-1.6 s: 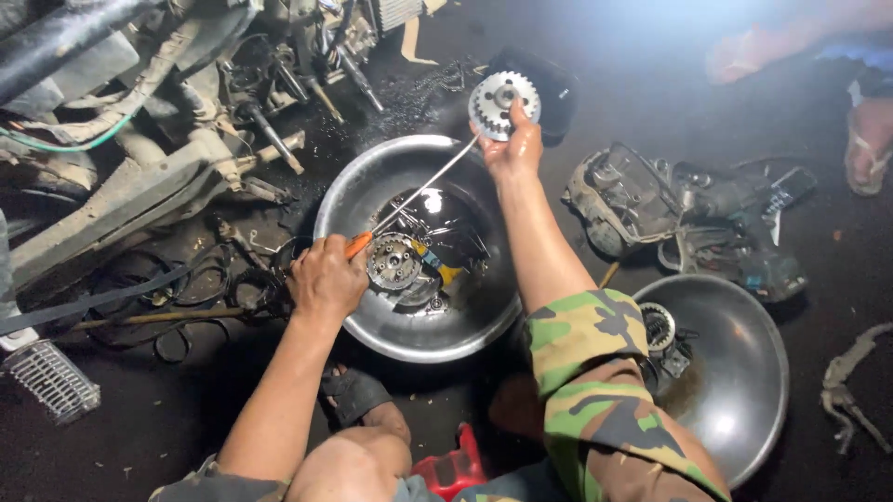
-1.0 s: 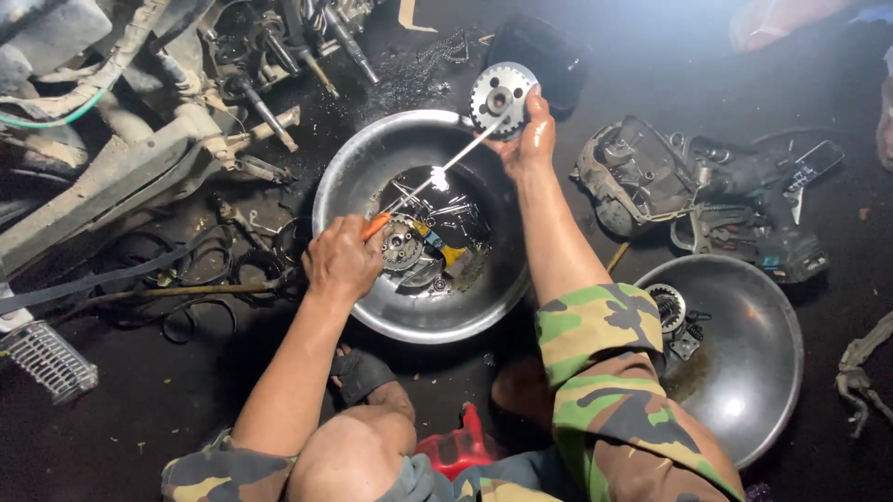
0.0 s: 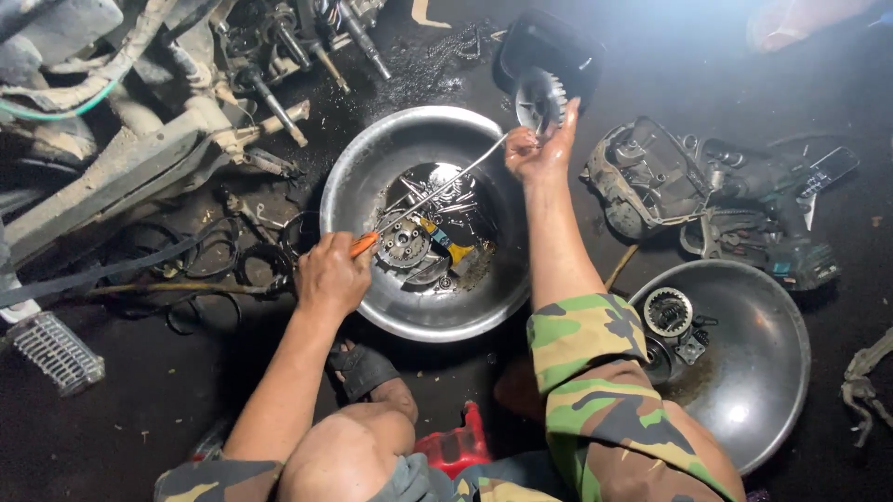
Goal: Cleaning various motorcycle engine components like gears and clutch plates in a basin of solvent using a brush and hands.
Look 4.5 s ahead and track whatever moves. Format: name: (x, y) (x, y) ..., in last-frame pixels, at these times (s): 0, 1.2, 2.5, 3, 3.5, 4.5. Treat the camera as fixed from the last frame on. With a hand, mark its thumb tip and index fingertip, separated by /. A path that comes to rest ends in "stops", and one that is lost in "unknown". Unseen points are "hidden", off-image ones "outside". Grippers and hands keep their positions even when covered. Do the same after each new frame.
orange air blow gun: (363, 244) (361, 217) (293, 364) (285, 374) (352, 328) (328, 323)
silver toothed clutch hub: (540, 102) (509, 110) (647, 206) (664, 310) (679, 306) (679, 306)
cylindrical metal housing: (427, 272) (427, 272) (427, 272) (427, 272) (427, 272) (517, 251)
left hand: (371, 251)/(352, 251) (371, 226)/(353, 232) (296, 376)/(307, 351) (290, 384)/(300, 355) (370, 336)/(363, 332) (503, 269)/(500, 268)
right hand: (572, 105)/(535, 124) (536, 105)/(505, 130) (647, 188)/(641, 158) (690, 309)/(691, 307) (640, 239)/(642, 242) (521, 237)/(503, 237)

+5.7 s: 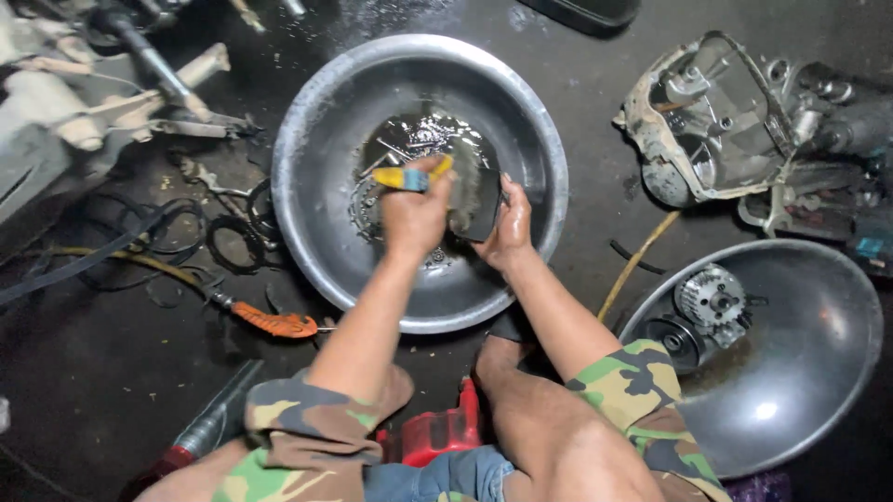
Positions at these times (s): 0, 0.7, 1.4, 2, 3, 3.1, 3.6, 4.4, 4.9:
cylindrical metal housing: (481, 205) (491, 199) (500, 190) (510, 194) (500, 196) (494, 198) (507, 184) (510, 190) (480, 203)
yellow and blue brush: (426, 176) (456, 194) (468, 203) (443, 154) (402, 206) (422, 175) (473, 205) (413, 231) (413, 187)
left hand: (453, 180)/(443, 166) (480, 203)/(476, 188) (493, 215)/(488, 199) (451, 162)/(449, 148) (425, 193)/(419, 187) (457, 174)/(443, 164) (488, 202)/(486, 195) (444, 222)/(443, 211) (438, 174)/(427, 157)
right hand: (506, 173)/(476, 175) (506, 172)/(497, 151) (523, 168)/(489, 147) (529, 172)/(499, 161) (548, 157)/(505, 168) (545, 165)/(498, 168) (528, 161)/(500, 165) (577, 161)/(526, 153) (537, 156)/(479, 167)

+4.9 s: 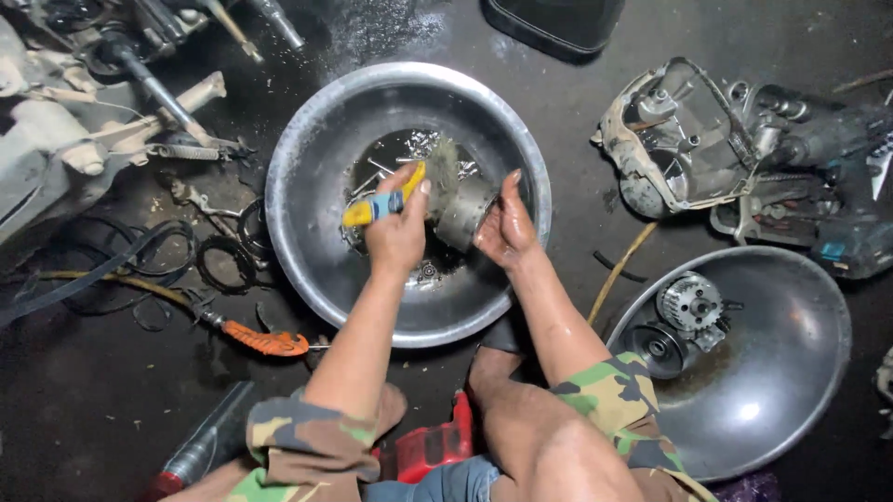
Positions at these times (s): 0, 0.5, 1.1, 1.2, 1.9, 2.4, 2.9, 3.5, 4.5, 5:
cylindrical metal housing: (466, 212) (490, 205) (480, 214) (478, 219) (489, 225) (430, 237) (424, 229) (410, 250) (399, 250) (417, 233)
yellow and blue brush: (402, 198) (461, 211) (440, 232) (447, 243) (420, 310) stops
grey bottle with red cap: (209, 436) (209, 436) (209, 436) (209, 436) (209, 436) (209, 436) (216, 412) (299, 334) (270, 341) (316, 331)
left hand: (425, 185)/(414, 170) (482, 211)/(478, 193) (463, 235)/(455, 221) (466, 239)/(461, 223) (137, 422)/(145, 393) (256, 469)/(210, 468) (238, 433)/(187, 406) (311, 367)/(278, 306) (271, 370)/(245, 314) (349, 301)/(318, 278)
right hand: (518, 167)/(464, 178) (500, 174)/(478, 179) (509, 162)/(480, 171) (494, 170)/(481, 165) (476, 230)/(472, 183) (435, 218)/(430, 198) (431, 220)/(442, 203) (416, 234)/(416, 226) (404, 254)/(422, 225) (421, 232)/(430, 206)

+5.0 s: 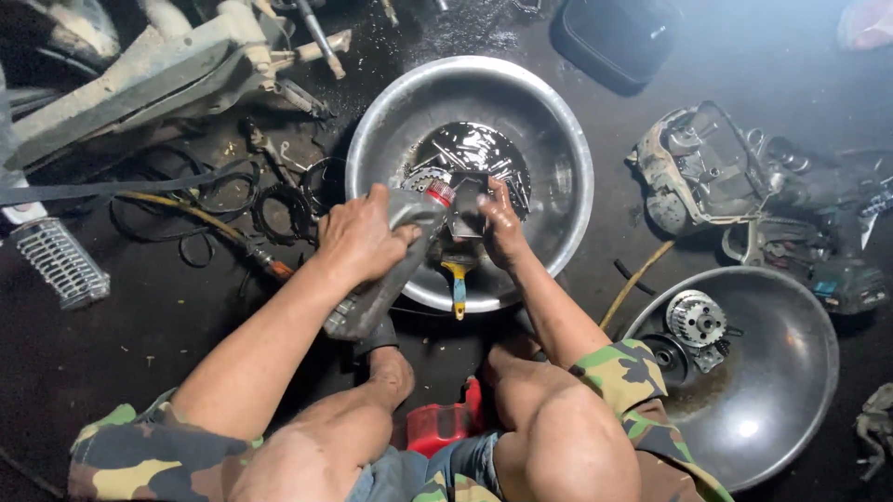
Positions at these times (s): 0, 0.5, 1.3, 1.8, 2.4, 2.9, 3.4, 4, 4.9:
orange air blow gun: (283, 272) (283, 272) (283, 272) (283, 272) (288, 283) (381, 170) (386, 165) (374, 181) (368, 184)
cylindrical metal housing: (469, 208) (484, 203) (482, 216) (505, 191) (583, 98) (593, 64) (584, 63) (561, 85) (580, 64)
grey bottle with red cap: (384, 261) (387, 267) (235, 327) (192, 363) stops
left hand: (419, 238)/(390, 217) (421, 239)/(392, 220) (230, 354)/(195, 349) (272, 358)/(256, 338) (287, 295)/(294, 257) (385, 179)/(372, 176) (389, 170)/(375, 173) (376, 196)/(368, 191) (371, 197)/(362, 197)
right hand: (473, 206)/(484, 187) (502, 189)/(501, 166) (487, 185)/(489, 166) (528, 180)/(499, 178) (620, 82)/(573, 87) (628, 41)/(594, 55) (601, 36)/(588, 23) (578, 60)/(592, 65) (623, 41)/(584, 43)

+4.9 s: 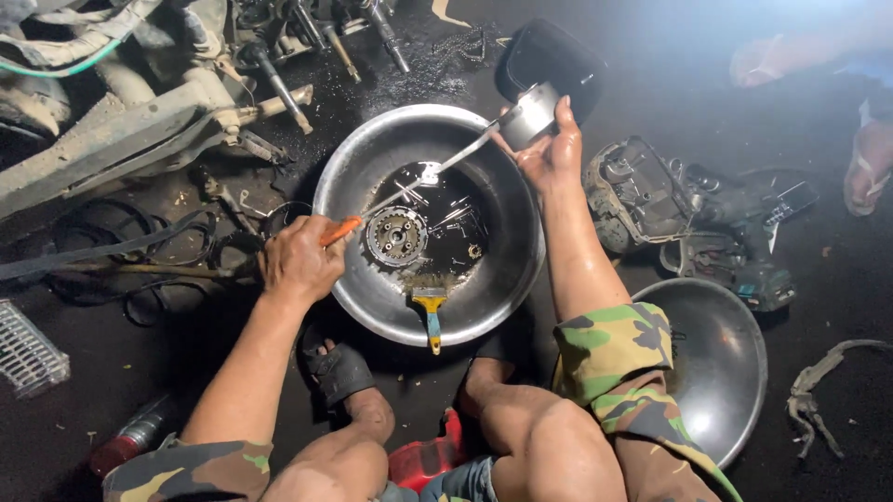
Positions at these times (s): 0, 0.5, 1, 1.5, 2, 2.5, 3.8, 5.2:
orange air blow gun: (339, 231) (301, 267) (295, 313) (289, 353) (286, 328) stops
cylindrical metal housing: (529, 116) (503, 144) (683, 372) (673, 372) (662, 373) stops
yellow and blue brush: (431, 311) (431, 311) (431, 311) (431, 311) (431, 311) (431, 311) (466, 262) (420, 236)
round clutch pressure plate: (396, 236) (396, 236) (396, 236) (396, 236) (399, 228) (433, 250) (475, 238) (483, 245)
left hand: (341, 242)/(331, 242) (304, 277)/(301, 242) unknown
right hand: (563, 95)/(528, 95) (505, 166)/(535, 136) (687, 356)/(684, 364) (658, 300)/(669, 299) (434, 280)/(429, 245) (469, 238)/(454, 232) (502, 227)/(489, 234) (503, 228)/(490, 218)

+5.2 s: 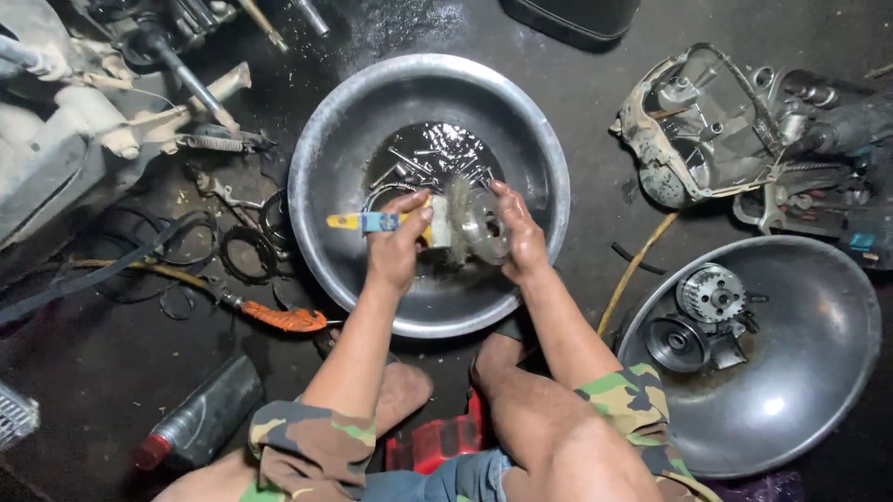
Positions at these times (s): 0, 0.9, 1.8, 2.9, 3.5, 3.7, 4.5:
yellow and blue brush: (402, 222) (463, 284) (434, 196) (421, 291) (408, 297) stops
grey bottle with red cap: (205, 416) (205, 416) (205, 416) (205, 416) (205, 416) (205, 416) (291, 342)
round clutch pressure plate: (481, 223) (500, 223) (499, 209) (475, 224) (478, 230) (468, 230) (407, 251)
left hand: (435, 213)/(430, 196) (462, 268)/(484, 254) (472, 193)/(457, 165) (418, 297)/(427, 280) outside/(110, 479) (252, 437)/(187, 447) (315, 323)/(291, 279)
right hand: (505, 201)/(491, 187) (539, 212)/(507, 172) (524, 210)/(509, 166) (462, 242)/(458, 197) (492, 210)/(485, 212) (493, 199)/(466, 203) (437, 201)/(414, 215)

